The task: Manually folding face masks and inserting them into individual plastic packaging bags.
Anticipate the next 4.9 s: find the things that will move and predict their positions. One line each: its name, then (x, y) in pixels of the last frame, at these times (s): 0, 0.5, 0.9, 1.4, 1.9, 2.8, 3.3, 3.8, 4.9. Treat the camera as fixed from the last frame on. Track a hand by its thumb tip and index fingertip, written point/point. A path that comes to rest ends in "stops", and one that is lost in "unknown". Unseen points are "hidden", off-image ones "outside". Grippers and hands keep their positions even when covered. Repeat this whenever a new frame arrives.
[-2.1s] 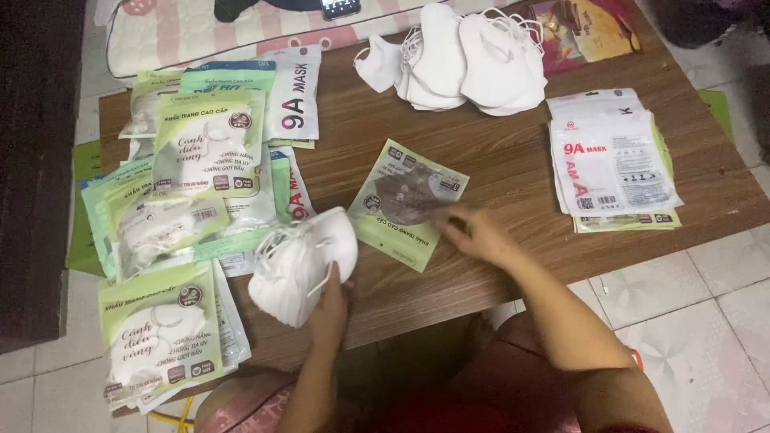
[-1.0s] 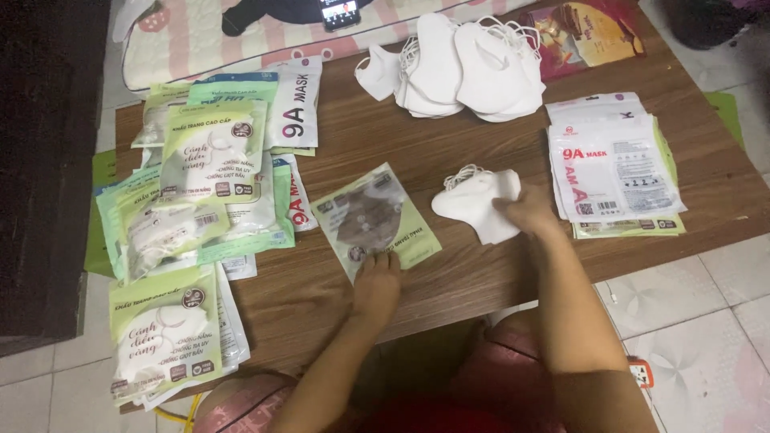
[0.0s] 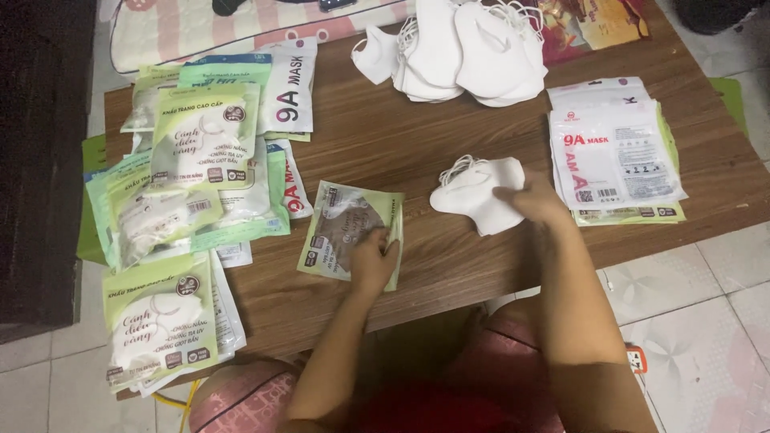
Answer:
green mask packaging bag: (351, 233) (351, 247) (344, 250) (357, 236) (345, 243) (355, 233) (374, 227) (384, 255) (377, 251)
small stack of white masks: (478, 195) (421, 239) (448, 268) (436, 305) (440, 260) (404, 246) (363, 232) (367, 254) (379, 263)
left hand: (395, 242)/(387, 234) (390, 246)/(388, 238) (373, 248)/(376, 239) (387, 264)/(393, 243) (377, 255)/(378, 234) (398, 245)/(398, 225) (420, 257)/(425, 234) (408, 265)/(399, 234) (328, 262)/(314, 253)
right hand: (500, 195)/(504, 181) (436, 231)/(431, 216) (455, 254)/(449, 243) (436, 286)/(409, 260) (457, 243)/(444, 226) (403, 241)/(407, 219) (407, 249)/(405, 251) (415, 254)/(412, 252) (393, 240)/(403, 239)

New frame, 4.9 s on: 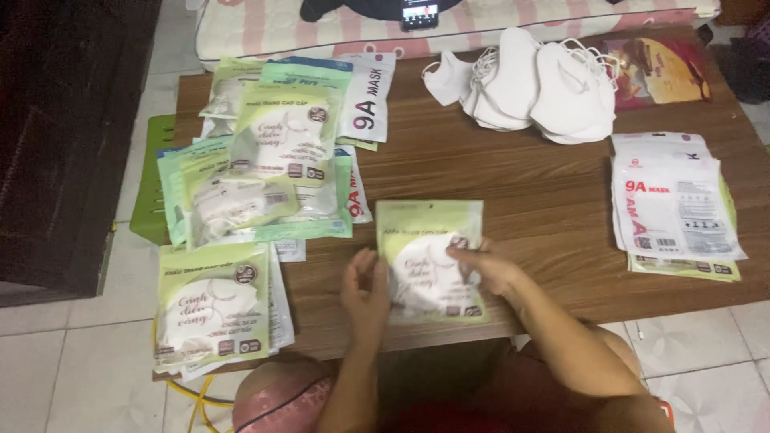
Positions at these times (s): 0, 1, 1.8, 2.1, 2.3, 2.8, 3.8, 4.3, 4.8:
green mask packaging bag: (430, 259) (403, 197) stops
small stack of white masks: (430, 271) (402, 204) stops
left hand: (384, 262)/(368, 252) (406, 276)/(398, 258) (418, 288)/(418, 276) stops
right hand: (445, 249)/(453, 250) (487, 182)/(490, 173) (568, 129)/(594, 135) (539, 131)/(528, 138) (547, 121)/(532, 131) (562, 105)/(550, 111) (513, 107)/(504, 112) (513, 98)/(504, 102) (528, 95)/(524, 94)

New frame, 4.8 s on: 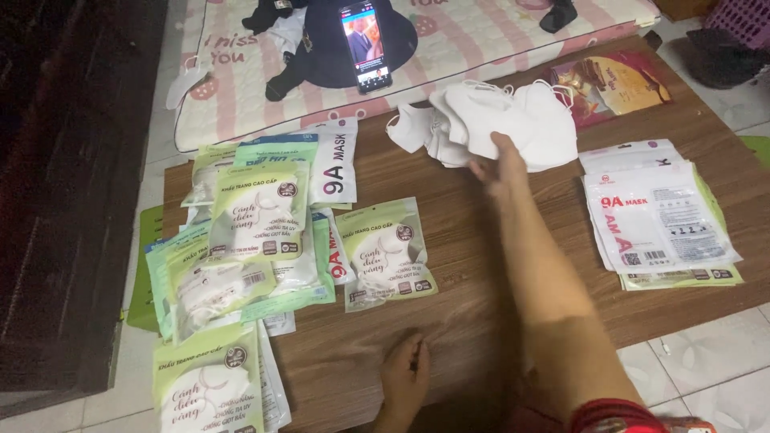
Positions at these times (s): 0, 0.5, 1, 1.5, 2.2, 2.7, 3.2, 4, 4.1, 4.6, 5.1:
thick bundle of white masks: (484, 120) (495, 279) (475, 291) (517, 280) stops
white face mask: hidden hidden hidden hidden hidden hidden (513, 263) (456, 346) (455, 347) (440, 338) (439, 345)
left hand: (424, 349)/(421, 336) (423, 346)/(419, 328) (408, 328)/(405, 313) (402, 323)/(398, 307) (398, 324)/(396, 313) (395, 322)/(401, 317) (395, 320)/(402, 318) (405, 325)/(418, 328) (406, 325)/(419, 328) (387, 316)/(401, 317) (397, 321)/(409, 320)
right hand: (496, 135)/(493, 132) (510, 250)/(499, 241) (480, 265)/(486, 245) (484, 254)/(483, 240) (455, 319)/(450, 306) (506, 244)/(508, 222) (527, 241)/(527, 225) (425, 324)/(431, 312) (423, 323)/(430, 310) (441, 317)/(444, 310) (432, 323)/(434, 297)

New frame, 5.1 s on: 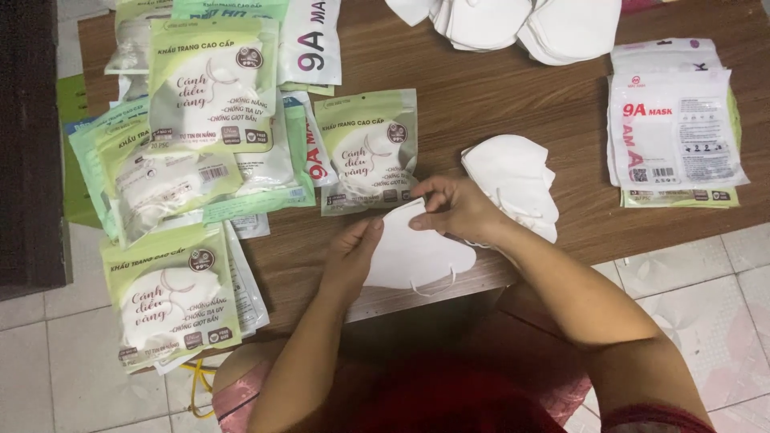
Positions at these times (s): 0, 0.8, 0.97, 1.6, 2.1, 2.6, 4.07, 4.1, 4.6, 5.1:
thin stack of folded white masks: (411, 249) (406, 239) (405, 240) (389, 238) (416, 253) (419, 249) (396, 239) (392, 240) (419, 251) (418, 249)
white face mask: (417, 250) (410, 240) (409, 240) (389, 238) hidden hidden hidden hidden hidden hidden
white face mask: hidden (505, 172) (506, 171) (440, 254) (423, 256) (421, 251) (396, 239) (392, 239) hidden hidden
white face mask: hidden hidden hidden hidden hidden (513, 176) (479, 222) (469, 228) (426, 252) (420, 251)
right hand: (414, 228)/(417, 200) (520, 161)/(543, 147) (536, 152)/(543, 140) (432, 226)/(421, 197) (409, 226)/(413, 194) (419, 208)/(426, 186) (478, 201)/(483, 180) (467, 210)/(471, 190) (416, 235)/(415, 215) (411, 228)/(415, 202)

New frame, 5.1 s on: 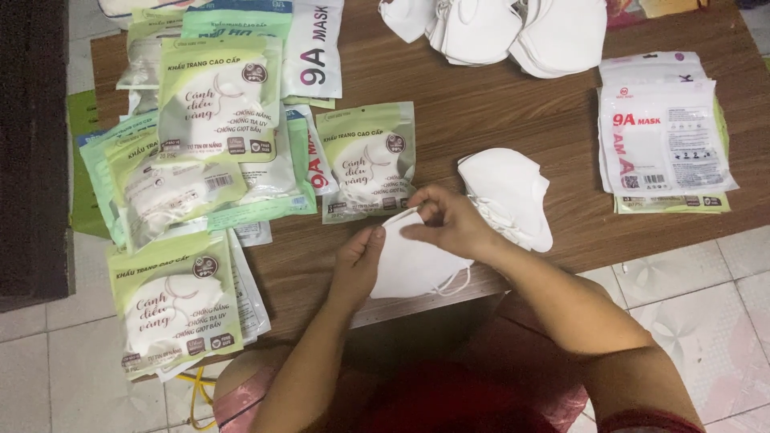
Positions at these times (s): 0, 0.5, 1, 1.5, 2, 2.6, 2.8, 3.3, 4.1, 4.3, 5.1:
thin stack of folded white masks: (415, 256) (407, 253) (409, 258) (410, 254) (407, 252) (399, 248) (401, 248) (400, 248) (401, 249) (401, 249) (391, 252)
white face mask: (417, 257) (407, 253) (409, 258) (410, 254) (407, 251) (399, 248) (401, 248) (400, 248) (401, 249) (401, 249) hidden
white face mask: hidden hidden hidden hidden hidden hidden hidden hidden (496, 182) (497, 181) (424, 260)
left hand: (375, 228)/(393, 235) (377, 229)/(385, 228) (386, 230)/(383, 213) (383, 238)/(391, 224) (378, 234)/(386, 223) (377, 232)/(384, 221) (378, 232)/(384, 221) (378, 233)/(385, 221) (380, 234)/(385, 221) (380, 235)/(386, 221) (380, 231)/(395, 226)
right hand: (408, 235)/(412, 211) (410, 231)/(416, 217) (404, 243)/(398, 196) (484, 171)/(492, 147) (507, 177)/(525, 150) (520, 182)/(530, 152) (521, 176)/(526, 148) (515, 176)/(518, 149) (510, 184)/(527, 155) (515, 179)/(532, 149) (416, 243)/(418, 234)

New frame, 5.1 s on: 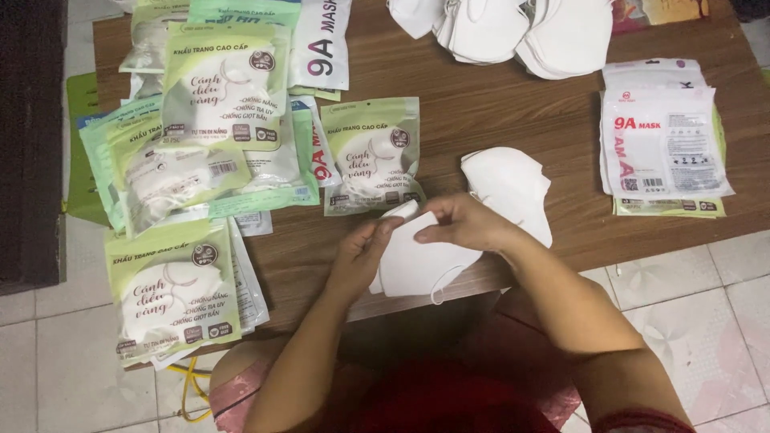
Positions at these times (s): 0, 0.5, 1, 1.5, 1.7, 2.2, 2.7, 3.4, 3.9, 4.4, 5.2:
thin stack of folded white masks: (395, 247) (416, 259) (412, 253) (412, 250) (411, 250) (393, 243) (417, 256) (419, 257) (416, 250) (417, 251) (410, 246)
white face mask: (427, 256) (419, 263) (414, 255) (414, 252) (412, 251) (393, 246) hidden hidden hidden hidden hidden
white face mask: hidden hidden hidden (502, 180) (504, 184) (469, 212) (425, 259) (424, 260) (418, 253) (419, 252) (410, 247)
left hand: (385, 226)/(400, 221) (391, 233)/(395, 225) (386, 229)/(388, 224) (380, 225)/(387, 223) (377, 223)/(384, 222) (370, 218)/(375, 216) (385, 225)/(396, 229) (393, 233)/(400, 231) (381, 225)/(386, 221) (382, 225)/(388, 222) (377, 222)/(384, 218)
right hand: (421, 239)/(423, 230) (410, 241)/(416, 225) (512, 179)/(534, 153) (525, 175)/(534, 156) (530, 195)/(532, 173) (480, 198)/(478, 185) (424, 243)/(434, 242) (420, 243)/(424, 238) (506, 175)/(517, 153) (514, 180)/(535, 153) (523, 178)/(527, 164)

